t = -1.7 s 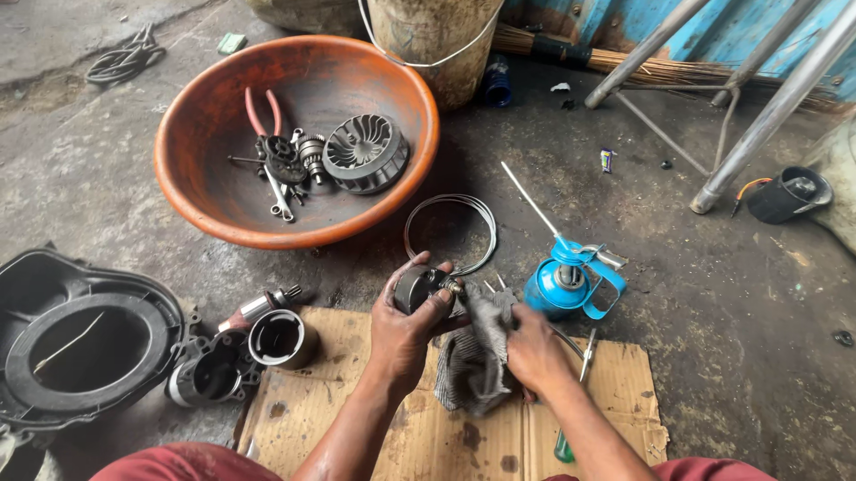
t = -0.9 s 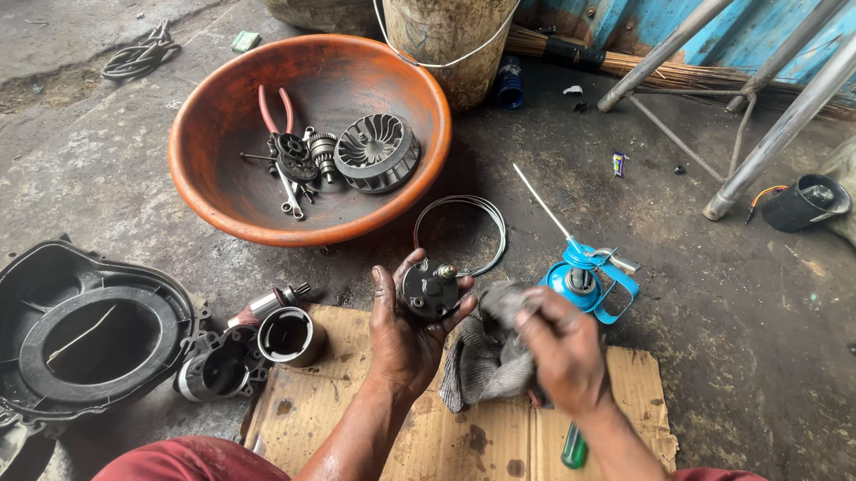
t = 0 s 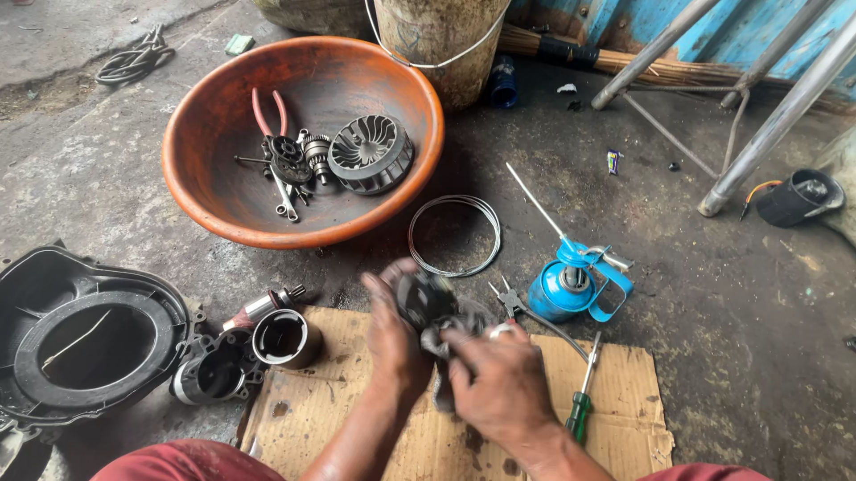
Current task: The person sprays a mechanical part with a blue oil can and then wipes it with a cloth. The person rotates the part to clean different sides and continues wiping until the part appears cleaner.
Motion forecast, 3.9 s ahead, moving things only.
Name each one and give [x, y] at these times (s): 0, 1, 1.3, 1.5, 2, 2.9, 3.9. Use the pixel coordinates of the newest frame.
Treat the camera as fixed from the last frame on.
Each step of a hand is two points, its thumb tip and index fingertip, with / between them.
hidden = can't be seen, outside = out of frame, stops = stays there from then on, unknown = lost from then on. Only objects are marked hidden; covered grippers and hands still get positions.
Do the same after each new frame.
round black motor end cap: [425, 299] [443, 328] [455, 331] [457, 329] [465, 323] [444, 296] [430, 303]
grey cloth rag: [457, 341] [472, 348] [503, 344] [468, 353] [498, 360] [444, 323] [465, 356]
left hand: [358, 278]/[414, 268] [399, 278]/[459, 301] [403, 274]/[469, 302] [430, 284]/[479, 300] [471, 317]/[475, 295] [413, 284]/[442, 273] [460, 303]/[441, 283]
right hand: [457, 361]/[448, 339] [483, 339]/[475, 307] [525, 305]/[518, 286] [479, 334]/[470, 310] [492, 325]/[486, 322] [450, 353]/[447, 314] [452, 399]/[475, 324]

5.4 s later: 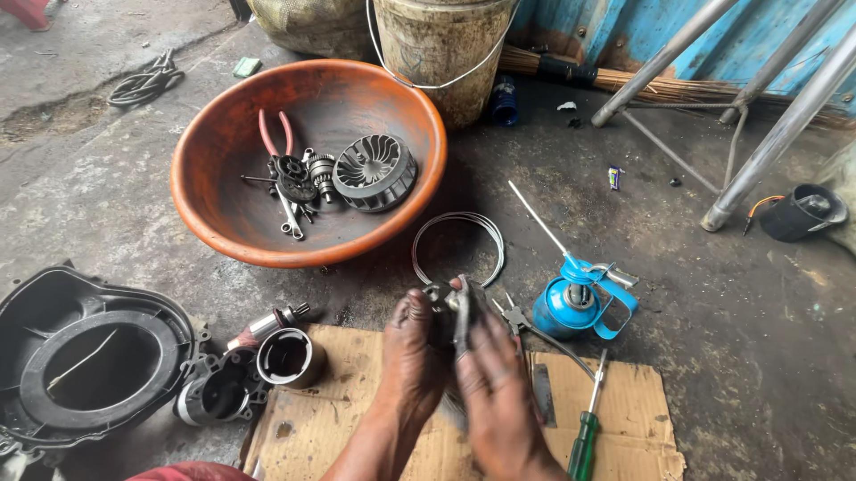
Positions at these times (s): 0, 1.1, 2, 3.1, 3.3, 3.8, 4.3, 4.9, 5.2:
round black motor end cap: [443, 314] hidden [446, 319] [507, 394] [443, 322] [462, 346] [511, 412] [489, 333] [562, 322]
grey cloth rag: [463, 327] [464, 352] [482, 386] [508, 425] [477, 366] [490, 357] [532, 422] [481, 430] [505, 373]
left hand: [411, 289]/[444, 283] [397, 276]/[421, 280] [408, 268]/[445, 290] [515, 338]/[520, 348] [402, 300]/[465, 320] [434, 304]/[475, 325] [519, 348]/[532, 371] [438, 297]/[475, 292] [476, 320]/[505, 330]
right hand: [473, 360]/[472, 314] [504, 333]/[508, 315] [486, 369]/[487, 353] [518, 317]/[494, 303] [437, 389]/[468, 328] [495, 354]/[503, 302] [524, 318]/[496, 321] [473, 344]/[472, 321] [589, 298]/[565, 289]

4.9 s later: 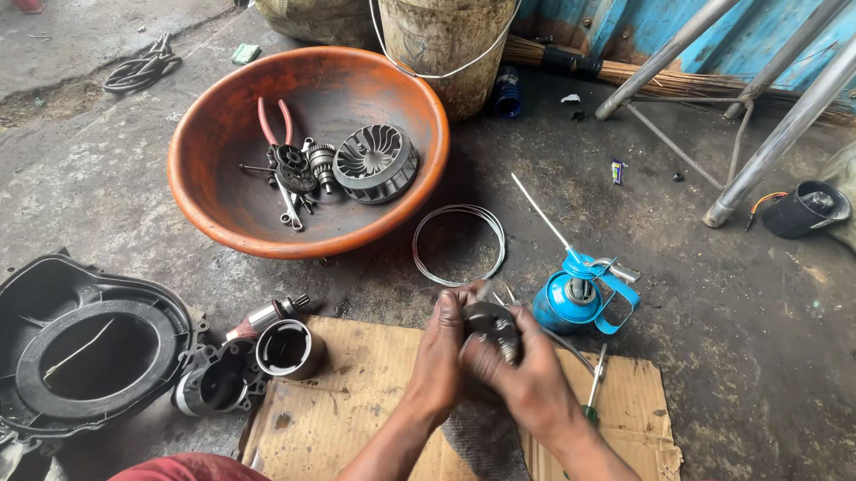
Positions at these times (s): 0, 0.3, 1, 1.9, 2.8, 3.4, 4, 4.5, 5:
round black motor end cap: [491, 329] [565, 318] [554, 306] [541, 318] [514, 352] [527, 357] [518, 345] [510, 335] [549, 343]
grey cloth rag: [481, 425] [507, 368] [486, 371] [500, 386] [472, 406] [473, 405] [479, 399] [477, 404] [469, 396]
left hand: [440, 292]/[477, 287] [478, 315]/[507, 326] [492, 351]/[509, 324] [523, 353]/[517, 325] [483, 315]/[489, 328] [493, 324]/[507, 340] [517, 341]/[510, 320] [509, 340]/[478, 340] [440, 278]/[483, 301]
right hand: [475, 339]/[474, 316] [593, 294]/[568, 285] [574, 290]/[552, 284] [563, 302]/[526, 309] [504, 327]/[503, 333] [513, 338]/[508, 333] [522, 320]/[514, 316] [526, 331]/[525, 346] [577, 286]/[515, 317]

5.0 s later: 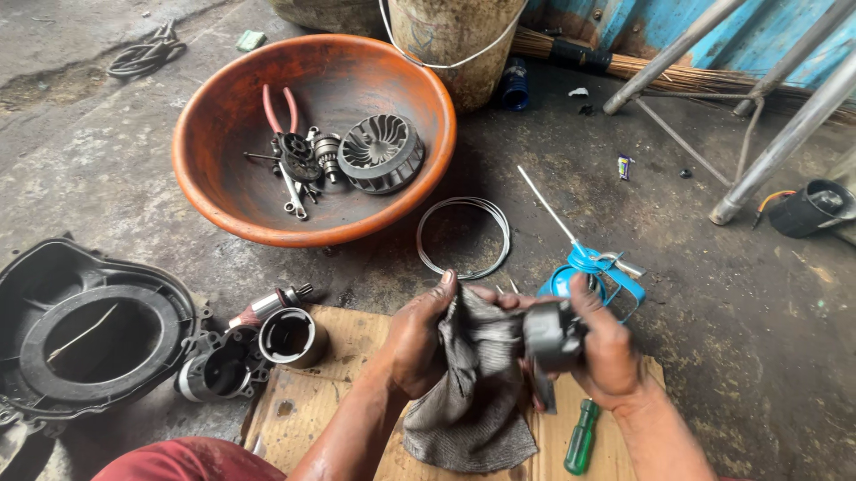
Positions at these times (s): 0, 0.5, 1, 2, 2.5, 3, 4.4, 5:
round black motor end cap: [554, 337] [627, 330] [610, 321] [521, 321] [496, 325] [517, 325] [512, 340] [505, 336]
grey cloth rag: [472, 387] [524, 396] [515, 400] [477, 334] [461, 351] [471, 350] [479, 364] [475, 361]
left hand: [445, 269]/[488, 293] [486, 404]/[512, 397] [528, 404]/[547, 395] [488, 324]/[497, 322] [464, 307]/[475, 309] [491, 312]/[489, 302] [506, 330]/[497, 316] [472, 304]/[476, 300]
right hand: [583, 280]/[520, 309] [678, 259]/[604, 288] [645, 258]/[590, 293] [537, 310]/[524, 295] [511, 309]/[480, 317] [519, 312]/[504, 310] [511, 338]/[511, 306] [537, 316]/[508, 305]

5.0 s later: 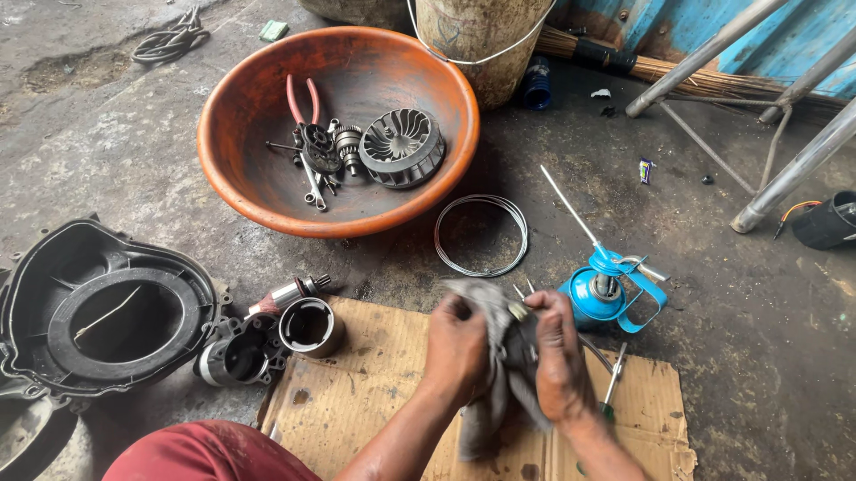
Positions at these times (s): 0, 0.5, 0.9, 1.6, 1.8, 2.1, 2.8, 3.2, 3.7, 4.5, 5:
round black motor end cap: [524, 334] [512, 341] [529, 331] [541, 331] [539, 332] [516, 333] [533, 339] [513, 343] [500, 342] [516, 341] [499, 349]
grey cloth rag: [492, 358] [489, 357] [493, 358] [495, 364] [493, 365] [487, 353] [497, 349] [476, 335] [483, 350] [480, 335] [470, 330]
left hand: [491, 301]/[494, 297] [492, 304]/[493, 310] [513, 316]/[509, 313] [513, 322]/[516, 310] [511, 324]/[512, 311] [485, 319]/[490, 308] [512, 308]/[531, 311] [481, 289]/[500, 290] [480, 295]/[502, 304] [482, 280]/[503, 293] [477, 287]/[487, 292]
right hand: [559, 315]/[527, 304] [527, 312]/[517, 309] [548, 294]/[526, 303] [591, 289]/[555, 306] [575, 288]/[545, 312] [498, 327]/[512, 315] [561, 319]/[561, 287] [552, 332]/[552, 297] [515, 327]/[508, 299] [564, 312]/[541, 320] [525, 327]/[509, 323]

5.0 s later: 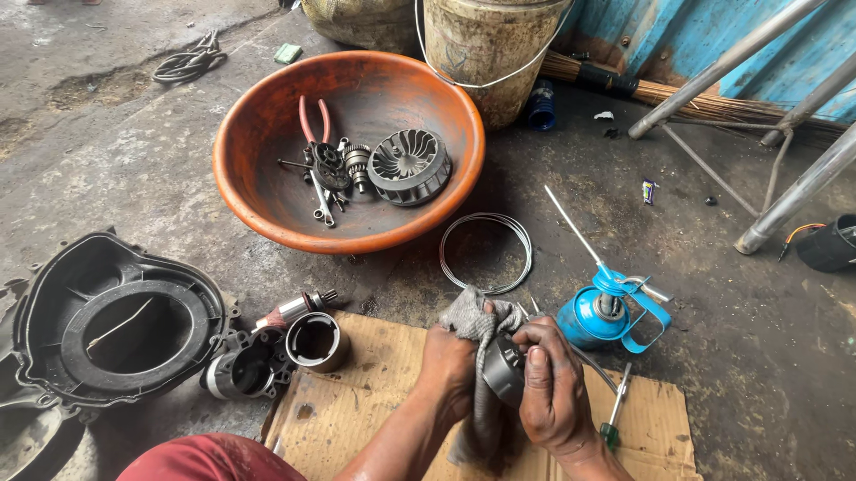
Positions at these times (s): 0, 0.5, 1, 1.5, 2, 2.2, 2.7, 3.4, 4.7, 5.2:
round black motor end cap: [506, 367] [519, 356] [533, 345] [541, 342] [541, 344] [551, 353] [546, 353] [539, 335] [531, 357] [522, 357]
grey cloth rag: [476, 347] [530, 356] [492, 348] [493, 344] [488, 346] [492, 361] [493, 365] [501, 364] [490, 365] [486, 361]
left hand: [484, 305]/[493, 310] [528, 383]/[542, 371] [517, 330]/[523, 295] [516, 338]/[531, 329] [509, 328]/[520, 321] [524, 356]/[528, 325] [509, 346]/[522, 339] [514, 341]/[520, 317] [506, 324]/[506, 323] [503, 324]/[505, 316]
right hand: [532, 346]/[516, 342] [584, 324]/[559, 311] [543, 348]/[534, 340] [561, 314]/[560, 308] [559, 315]/[532, 304] [598, 315]/[556, 318] [596, 307]/[556, 317] [566, 324]/[542, 309] [548, 324]/[527, 304] [523, 363]/[535, 290]

